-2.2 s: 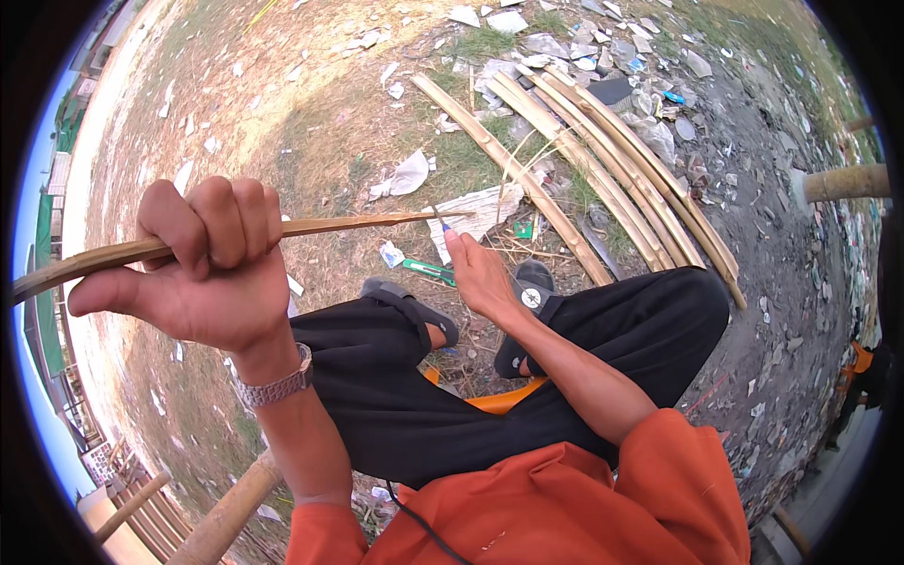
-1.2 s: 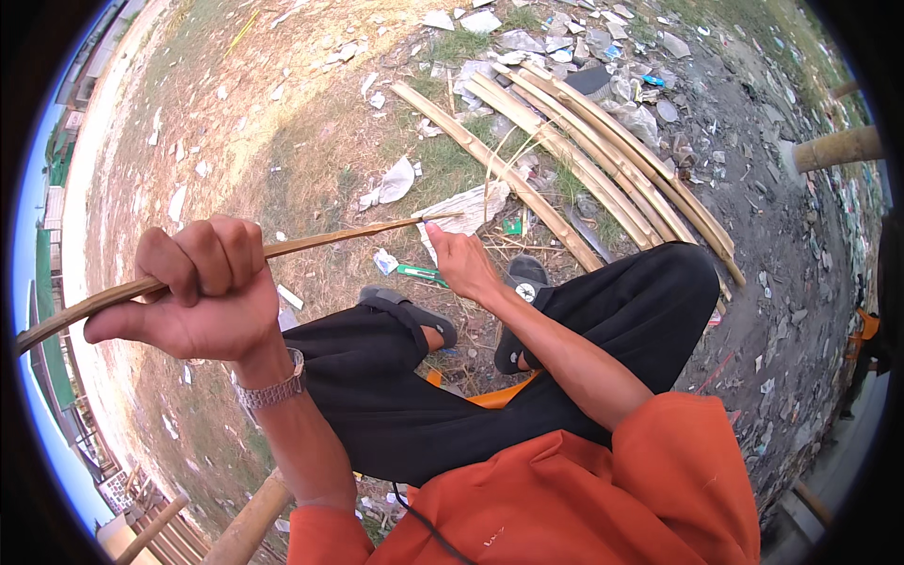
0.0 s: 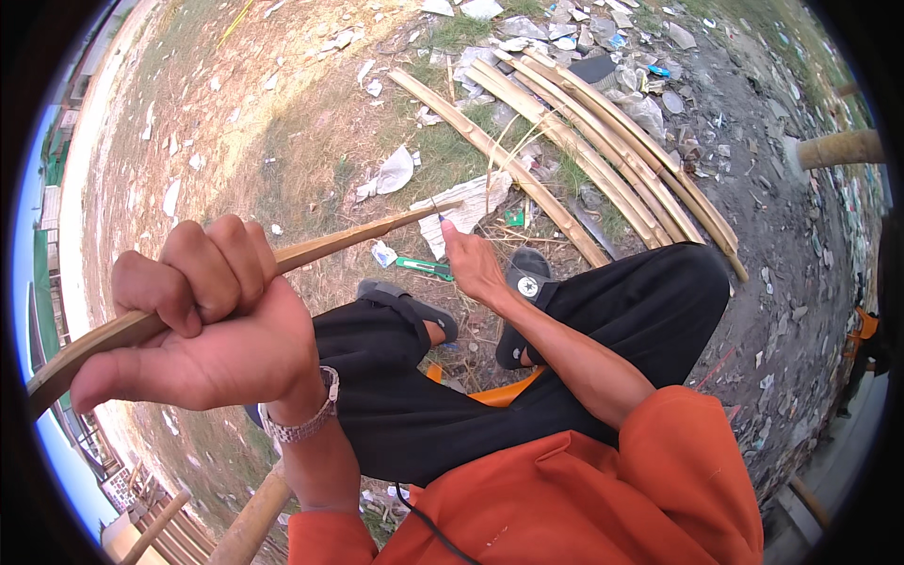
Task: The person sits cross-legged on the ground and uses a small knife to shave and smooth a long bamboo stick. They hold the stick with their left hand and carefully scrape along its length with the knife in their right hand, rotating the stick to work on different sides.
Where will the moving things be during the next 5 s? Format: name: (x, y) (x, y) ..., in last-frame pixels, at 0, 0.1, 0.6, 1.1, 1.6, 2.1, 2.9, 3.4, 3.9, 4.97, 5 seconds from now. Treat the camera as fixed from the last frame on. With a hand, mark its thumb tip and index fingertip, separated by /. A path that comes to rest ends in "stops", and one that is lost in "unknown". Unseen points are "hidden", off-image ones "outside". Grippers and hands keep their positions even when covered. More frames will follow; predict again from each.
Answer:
long bamboo strip: (288, 257) (280, 254) (277, 255) (272, 260) (264, 256) (276, 272) (312, 295) (295, 279) (301, 275) (335, 270) (329, 273)
small blue-handled knife: (441, 218) (440, 218) (444, 217) (457, 209) (462, 206) (404, 172) (473, 239) (444, 232) (428, 231) stops
left hand: (83, 400)/(178, 317) (80, 392)/(173, 311) (75, 384)/(167, 309) (77, 381)/(167, 314) (78, 378)/(161, 317) (91, 383)/(182, 324) (102, 393)/(210, 315) (101, 410)/(193, 325) (95, 399)/(196, 323) (97, 401)/(210, 324) (95, 399)/(205, 323)
right hand: (448, 222)/(460, 259) (447, 223)/(457, 258) (452, 217)/(461, 249) (464, 210)/(476, 234) (469, 212)/(482, 228) (415, 175)/(441, 224) (484, 233)/(495, 256) (444, 239)/(454, 275) stops

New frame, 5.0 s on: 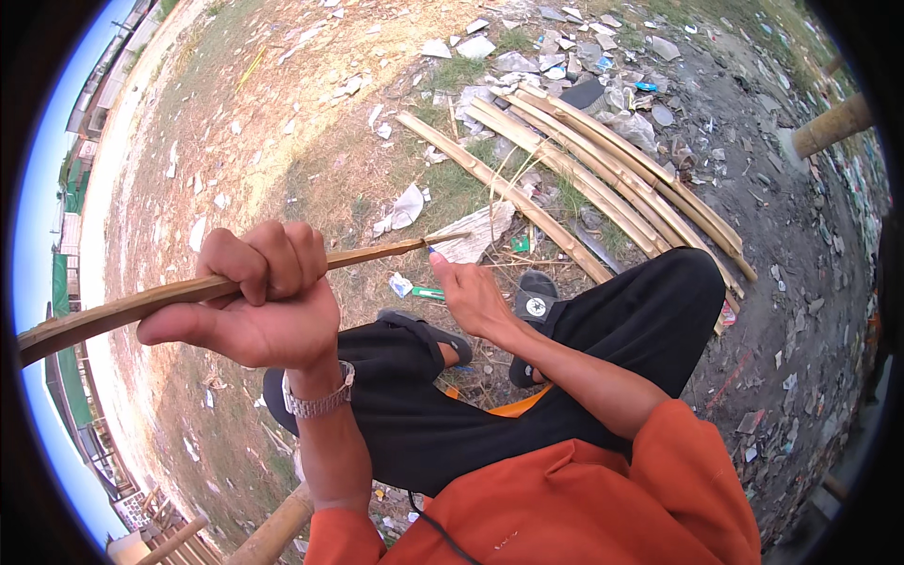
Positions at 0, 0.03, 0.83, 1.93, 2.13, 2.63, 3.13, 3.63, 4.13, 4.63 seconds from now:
long bamboo strip: (336, 260) (332, 263) hidden (330, 258) (333, 255) (308, 267) (298, 270) (323, 263) (314, 265) (368, 277)
small blue-handled knife: (431, 251) (433, 252) (448, 244) (440, 242) (443, 243) (418, 252) (422, 241) (424, 252) (434, 251) (493, 259)
right hand: (440, 259)/(457, 293) (439, 259)/(458, 293) (449, 249)/(466, 283) (447, 249)/(464, 284) (452, 248)/(469, 284) (425, 258)/(453, 293) (439, 263)/(457, 278) (432, 250)/(443, 275) (438, 258)/(452, 285) (498, 254)/(506, 275)

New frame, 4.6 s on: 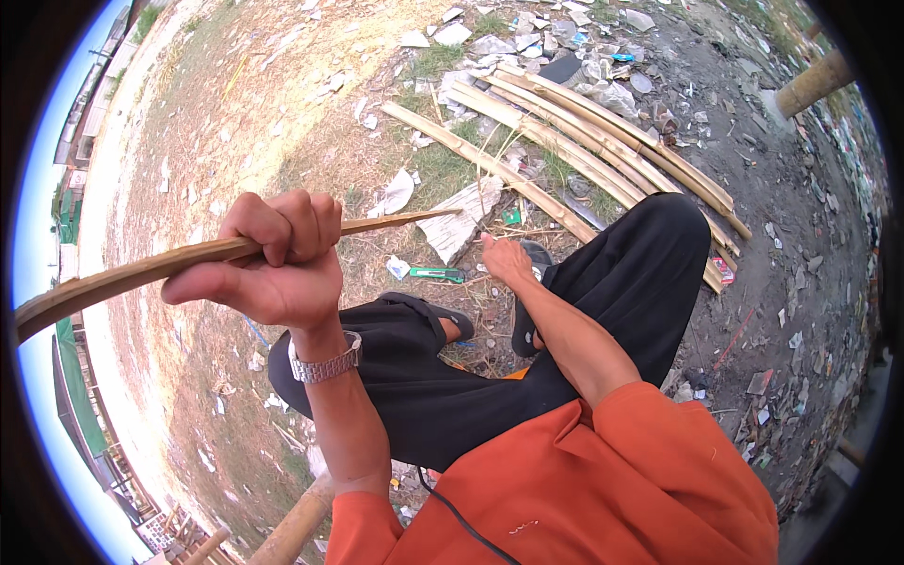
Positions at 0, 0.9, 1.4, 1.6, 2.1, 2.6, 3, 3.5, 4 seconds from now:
long bamboo strip: (350, 226) (312, 229) (300, 238) (295, 235) (316, 230) (297, 238) (294, 239) (309, 243) (313, 238)
small blue-handled knife: (482, 234) (428, 223) (442, 217) (440, 214) (455, 214) (457, 221) (419, 164) (423, 234) (422, 233)
left hand: (164, 306)/(262, 255) (144, 298)/(233, 251) (140, 308)/(221, 266) (136, 308)/(217, 269) (151, 305)/(235, 259) (143, 316)/(222, 276) (140, 310)/(219, 266) (151, 324)/(233, 270) (150, 324)/(233, 269)
right hand: (485, 228)/(496, 250) (440, 224)/(455, 252) (449, 215)/(461, 240) (446, 215)/(457, 237) (460, 217)/(471, 233) (461, 221)/(475, 235) (416, 170)/(445, 193) (426, 238)/(453, 270) (427, 234)/(449, 268)

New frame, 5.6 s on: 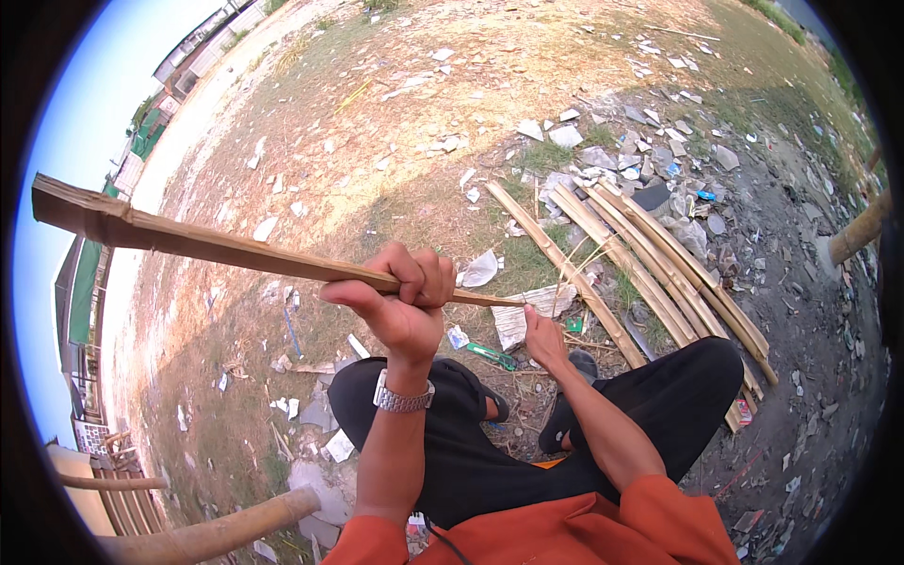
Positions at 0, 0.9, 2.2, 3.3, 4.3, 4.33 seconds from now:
long bamboo strip: (332, 271) (305, 259) (337, 211) (476, 303) stops
small blue-handled knife: (525, 307) (530, 315) (559, 282) (514, 321) stops
left hand: (314, 294)/(404, 293) (302, 282)/(383, 282) (355, 229)/(385, 232) (326, 330)/(400, 278) (323, 326)/(392, 298) (323, 325)/(390, 297)
right hand: (530, 310)/(530, 330) (532, 314)/(534, 337) (556, 283)/(567, 298) (526, 330)/(522, 351) (527, 331)/(526, 347) (529, 332)/(528, 347)

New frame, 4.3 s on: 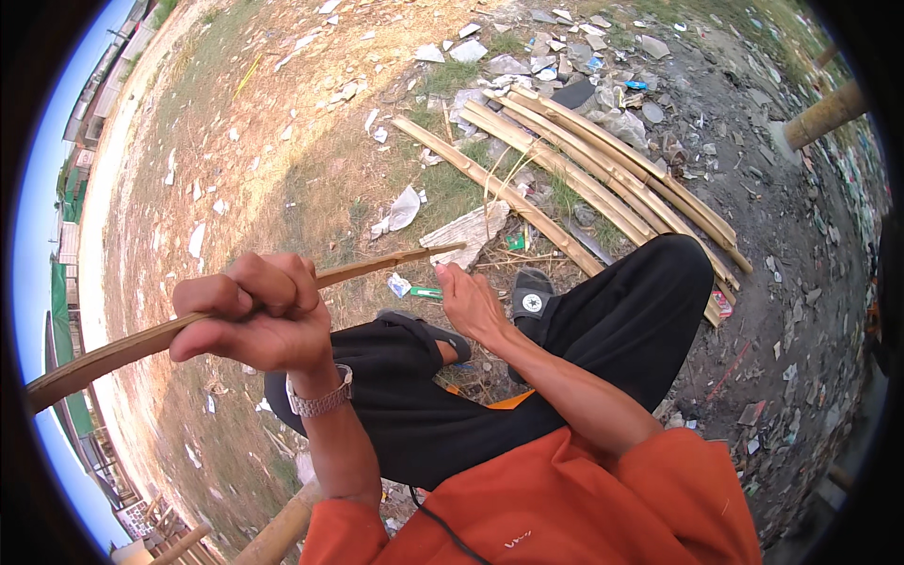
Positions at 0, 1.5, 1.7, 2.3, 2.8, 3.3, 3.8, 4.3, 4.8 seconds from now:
long bamboo strip: (328, 277) (298, 264) (287, 275) (293, 287) (289, 268) (313, 278) (292, 271) (298, 284) (316, 275)
small blue-handled knife: (436, 266) (444, 249) (433, 254) (443, 246) (460, 246) (454, 249) (454, 228) (428, 260) (444, 256)
left hand: (177, 356)/(235, 298) (149, 312)/(207, 278) (154, 306)/(209, 277) (161, 306)/(216, 288) (157, 311)/(209, 280) (161, 328)/(219, 291) (155, 313)/(208, 280) (166, 335)/(218, 297) (171, 327)/(228, 293)
right hand: (456, 266)/(463, 282) (451, 250)/(456, 265) (440, 258)/(448, 270) (450, 251)/(462, 259) (465, 252)/(471, 261) (460, 251)/(469, 258) (457, 229)/(466, 242) (433, 268)/(446, 279) (447, 265)/(458, 275)

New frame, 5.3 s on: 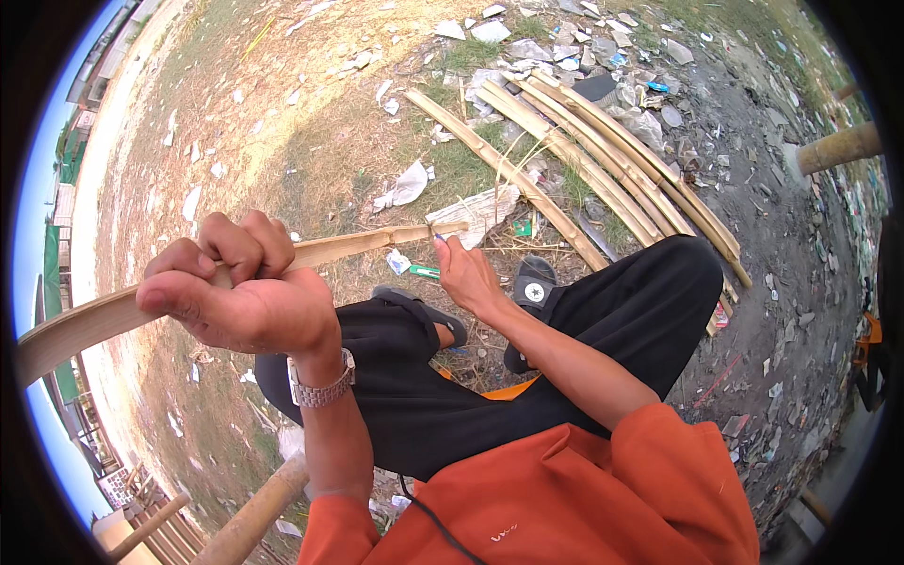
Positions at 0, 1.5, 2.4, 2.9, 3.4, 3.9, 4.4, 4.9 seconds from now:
long bamboo strip: (308, 253) (316, 243) (310, 241) (317, 243) (308, 243) (325, 232) (293, 262) (335, 261)
small blue-handled knife: (436, 237) (441, 240) (436, 236) (448, 233) (450, 237) (458, 231) (442, 232) (460, 231)
left hand: (137, 298)/(200, 259) (129, 343)/(216, 292) (135, 339)/(220, 285) (149, 343)/(242, 282) (148, 333)/(238, 276) (146, 328)/(244, 262) (154, 365)/(253, 268) (174, 371)/(281, 268)
right hand: (438, 245)/(450, 255) (450, 244)/(458, 264) (447, 245)/(454, 263) (454, 238)/(461, 258) (454, 239)/(460, 258) (463, 236)/(469, 249) (452, 236)/(456, 253) (468, 231)/(473, 248)

